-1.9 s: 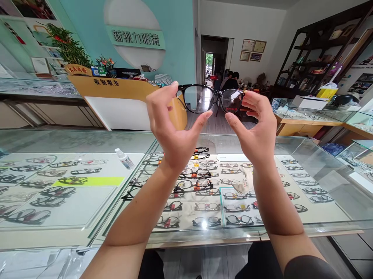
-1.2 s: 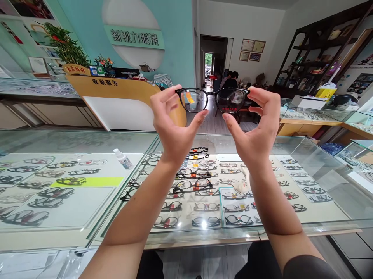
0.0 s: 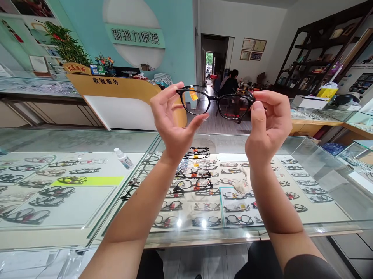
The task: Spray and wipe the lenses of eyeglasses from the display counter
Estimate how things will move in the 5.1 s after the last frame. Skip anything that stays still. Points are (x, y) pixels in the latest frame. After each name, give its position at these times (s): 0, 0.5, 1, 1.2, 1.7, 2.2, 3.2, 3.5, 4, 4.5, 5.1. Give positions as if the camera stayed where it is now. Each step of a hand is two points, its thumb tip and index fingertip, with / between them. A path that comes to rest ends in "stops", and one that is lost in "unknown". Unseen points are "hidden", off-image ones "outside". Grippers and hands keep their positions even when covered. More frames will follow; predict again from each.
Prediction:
black round eyeglasses with orange tag: (216, 103) (221, 105) (224, 105) (226, 107) (224, 114) (229, 115) (215, 143) (212, 148) (202, 154) (187, 138) (172, 146)
left hand: (212, 125)/(177, 82) (214, 126)/(178, 86) (218, 128)/(183, 83) (218, 127)/(188, 85) (216, 137)/(200, 92) (221, 142)/(208, 95) (200, 156)/(198, 161) (207, 155)/(205, 156) (204, 152)/(199, 157) (182, 140)/(181, 139) (172, 147)/(169, 145)
right hand: (244, 111)/(247, 93) (258, 106)/(250, 94) (261, 106)/(249, 103) (260, 106)/(250, 105) (231, 115)/(228, 112) (229, 119)/(226, 125) (219, 139)/(216, 140) (213, 150)/(210, 149) (203, 158)/(199, 156) (228, 146)/(232, 153) (225, 150)/(230, 154)

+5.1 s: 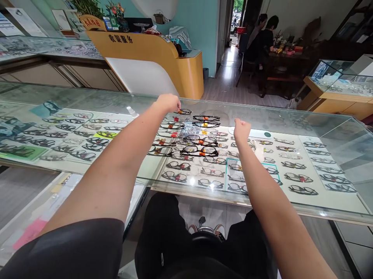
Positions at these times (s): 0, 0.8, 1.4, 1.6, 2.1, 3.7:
black eyeglasses with yellow-orange tag: (206, 119) (206, 119) (207, 121) (206, 121) (205, 119) (77, 223)
left hand: (181, 113)/(178, 111) (203, 144)/(199, 141) (205, 124)/(205, 121) (205, 124)/(205, 122) (205, 125)/(206, 122) (72, 229)/(76, 226)

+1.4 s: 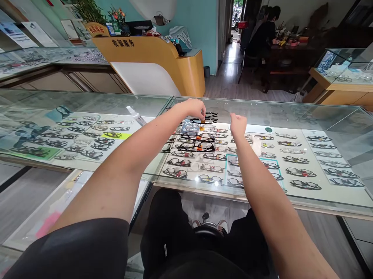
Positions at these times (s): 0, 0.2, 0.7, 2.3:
black eyeglasses with yellow-orange tag: (205, 117) (204, 117) (203, 115) (86, 215)
left hand: (203, 120)/(203, 118) (203, 121)/(203, 118) (203, 122)/(204, 119) (82, 220)/(85, 217)

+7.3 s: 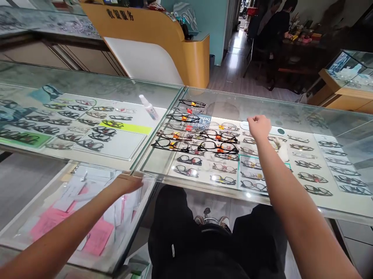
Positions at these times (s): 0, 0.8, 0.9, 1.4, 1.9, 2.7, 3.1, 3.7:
dark eyeglasses with red-orange tag: (219, 137) (219, 137) (217, 134) (217, 134) (218, 132) (203, 151) (101, 242) (124, 176)

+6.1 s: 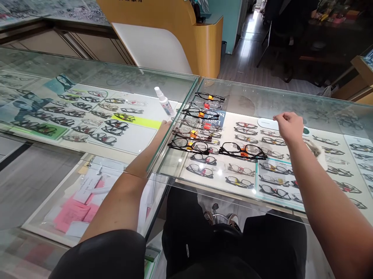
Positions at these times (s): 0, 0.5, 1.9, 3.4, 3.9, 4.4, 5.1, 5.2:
large black eyeglasses with red-orange tag: (243, 152) (243, 152) (245, 152) (151, 159) (156, 158) (162, 158) stops

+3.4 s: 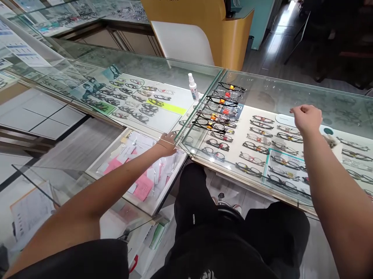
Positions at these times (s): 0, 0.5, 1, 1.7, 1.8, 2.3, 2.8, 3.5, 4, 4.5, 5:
black round eyeglasses with orange tag: (231, 87) (231, 87) (229, 87) (228, 87) (228, 86) (182, 101) (146, 155) (167, 102) (179, 97) (180, 96) (185, 96)
large black eyeglasses with red-orange tag: (173, 137) (177, 138) (181, 138) stops
left hand: (182, 153)/(181, 146) (194, 137)/(188, 141) (228, 93)/(224, 90) (229, 93)/(223, 88) (229, 93)/(224, 88) (180, 115)/(172, 111) (145, 162)/(144, 159) (170, 106)/(171, 108) (178, 100)/(181, 102) (181, 100)/(182, 99) (189, 98)/(188, 99)

